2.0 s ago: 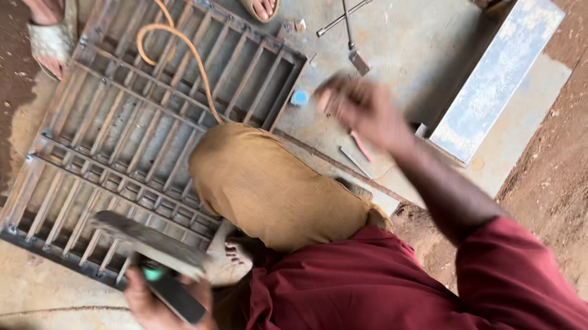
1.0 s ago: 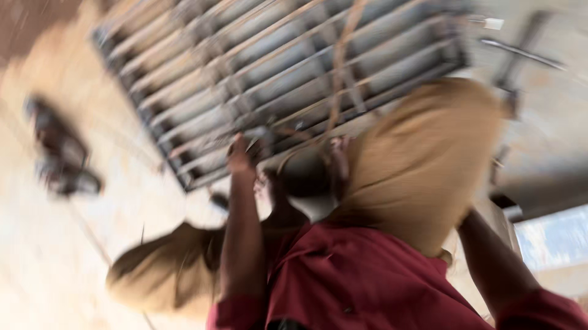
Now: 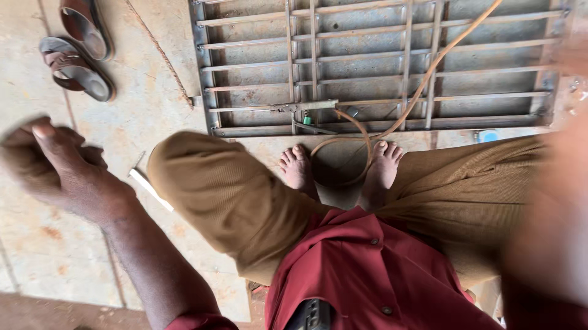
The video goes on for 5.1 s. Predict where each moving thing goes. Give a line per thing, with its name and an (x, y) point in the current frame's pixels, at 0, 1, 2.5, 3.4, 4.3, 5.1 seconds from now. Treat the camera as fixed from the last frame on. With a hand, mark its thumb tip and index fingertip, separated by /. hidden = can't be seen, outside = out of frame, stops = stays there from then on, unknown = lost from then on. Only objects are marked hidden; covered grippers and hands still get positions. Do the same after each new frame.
black plastic handle sleeve: (221, 167) (0, 175) (318, 163) (365, 185) (336, 157) (343, 143)
orange welding cable with stripped end: (418, 92) (434, 72) (468, 86) (430, 103) (424, 95) (432, 71)
left hand: (62, 132)/(65, 115) (77, 149)/(84, 144) (274, 153)/(292, 129) (344, 184)/(344, 160) (327, 161)/(336, 144) (346, 160)/(349, 132)

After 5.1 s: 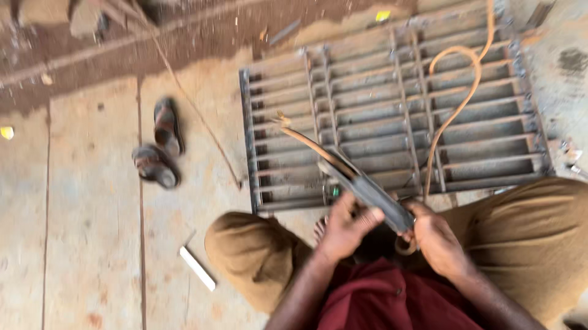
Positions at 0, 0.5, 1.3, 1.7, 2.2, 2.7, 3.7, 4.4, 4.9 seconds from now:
black plastic handle sleeve: (367, 192) (361, 224) hidden hidden hidden hidden hidden hidden (357, 232)
orange welding cable with stripped end: (432, 147) (448, 153) (446, 149) (443, 150) (443, 163) (438, 158) (426, 160) (420, 158) (415, 167)
left hand: (373, 208)/(372, 189) (316, 180)/(316, 168) (406, 242)/(405, 243) (394, 224)/(395, 225) (413, 269)/(405, 256) (384, 233)/(382, 221) (406, 240)/(404, 243) (422, 257)/(417, 251) (429, 280)/(426, 274)
right hand: (414, 220)/(401, 221) (380, 254)/(390, 235) (410, 214)/(402, 207) (408, 223)/(406, 215) (419, 254)/(415, 249) (413, 246)/(413, 231) (420, 243)/(420, 234) (436, 266)/(427, 241) (445, 273)/(441, 262)

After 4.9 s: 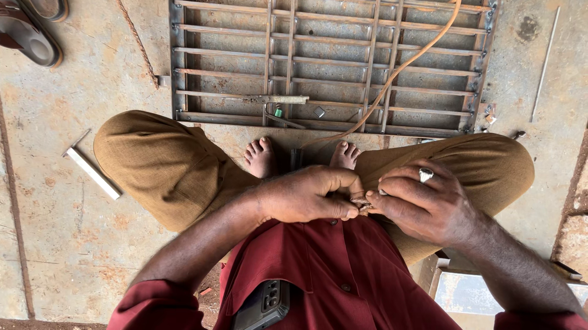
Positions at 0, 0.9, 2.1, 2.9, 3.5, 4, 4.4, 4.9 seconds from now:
orange welding cable with stripped end: (381, 93) (382, 93) (389, 85) (383, 89) (389, 82) (399, 77) (392, 91) (394, 103)
left hand: (359, 212)/(358, 206) (357, 202)/(351, 193) (343, 174)/(345, 178) (347, 182)/(345, 180) (335, 145)/(336, 141) (325, 133)/(322, 129) (301, 145)/(298, 148) (307, 147)/(307, 152)
right hand: (374, 207)/(376, 196) (368, 201)/(373, 186) (368, 162)/(352, 153) (354, 166)/(352, 163) (341, 153)/(342, 145) (321, 149)/(322, 145) (317, 160)/(317, 158) (314, 164)/(316, 164)

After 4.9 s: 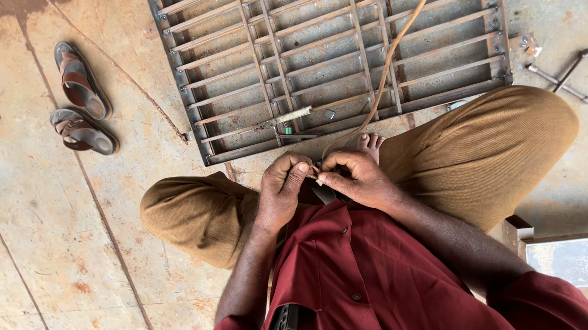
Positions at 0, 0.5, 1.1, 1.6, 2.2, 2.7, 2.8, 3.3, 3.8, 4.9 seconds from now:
grey welding electrode holder with green spring: (287, 119) (287, 119) (289, 117) (273, 147) (289, 193) (294, 188) (295, 186) (283, 195) (302, 111) (275, 136)
orange welding cable with stripped end: (380, 90) (381, 85) (389, 65) (390, 67) (377, 107) (380, 111) (382, 109) (379, 109) (382, 94) (387, 103)
left hand: (305, 164)/(308, 168) (281, 139)/(296, 145) (274, 119)/(270, 113) (254, 157)/(256, 162) (257, 204)/(262, 204) (261, 199)/(273, 191) (262, 196)/(273, 189) (226, 182)/(250, 177) (317, 142)/(315, 125) (293, 138)/(286, 129)
right hand: (321, 176)/(325, 175) (334, 162)/(338, 161) (353, 133)/(349, 132) (360, 125)/(358, 121) (326, 190)/(326, 184) (331, 182)/(330, 173) (329, 179)/(331, 168) (324, 189)/(321, 181) (330, 145)/(331, 138) (317, 161)/(326, 158)

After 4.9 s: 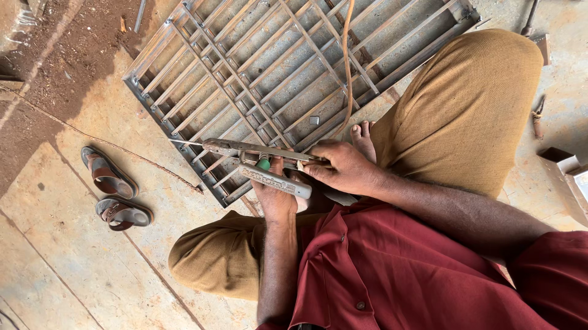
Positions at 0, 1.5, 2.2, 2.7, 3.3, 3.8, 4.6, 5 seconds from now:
grey welding electrode holder with green spring: (262, 161) (265, 168) (279, 162) (280, 159) (279, 157) (273, 161) stops
left hand: (278, 157)/(270, 151) (281, 156)/(271, 148) (292, 154)/(282, 145) (290, 153)/(288, 141) (297, 156)/(289, 146) (287, 156)/(284, 146) (291, 158)/(277, 146) (290, 158)/(275, 144)
right hand: (305, 170)/(314, 163) (314, 170)/(317, 163) (315, 160)/(319, 155) (317, 158)/(319, 149) (316, 163)/(310, 149) stops

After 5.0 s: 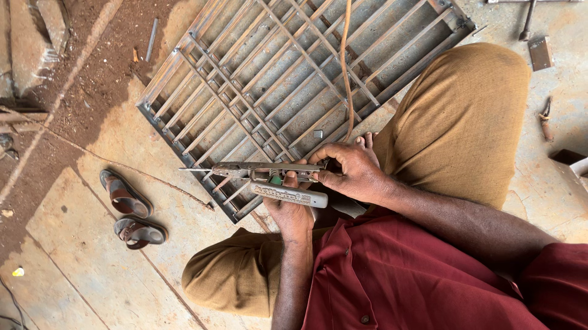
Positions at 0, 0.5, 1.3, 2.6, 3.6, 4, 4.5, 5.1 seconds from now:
grey welding electrode holder with green spring: (273, 176) (270, 176) (264, 179) (275, 172) (278, 179) (248, 181) (258, 187) (257, 204)
orange welding cable with stripped end: (350, 103) (354, 101) (354, 102) (351, 111) (351, 112) (349, 111) (350, 112) (352, 115)
left hand: (292, 174)/(277, 162) (289, 174)/(275, 162) (283, 174)/(264, 160) (297, 174)/(280, 150) (300, 178)/(284, 154) (269, 181)/(247, 161) (279, 187)/(270, 168) (282, 207)/(280, 195)
right hand: (316, 179)/(313, 165) (316, 176)/(311, 162) (316, 168)/(309, 158) (314, 172)/(309, 172) (317, 172)/(310, 177) (317, 173)/(313, 174) (315, 173)/(308, 173) (313, 192)/(304, 198)

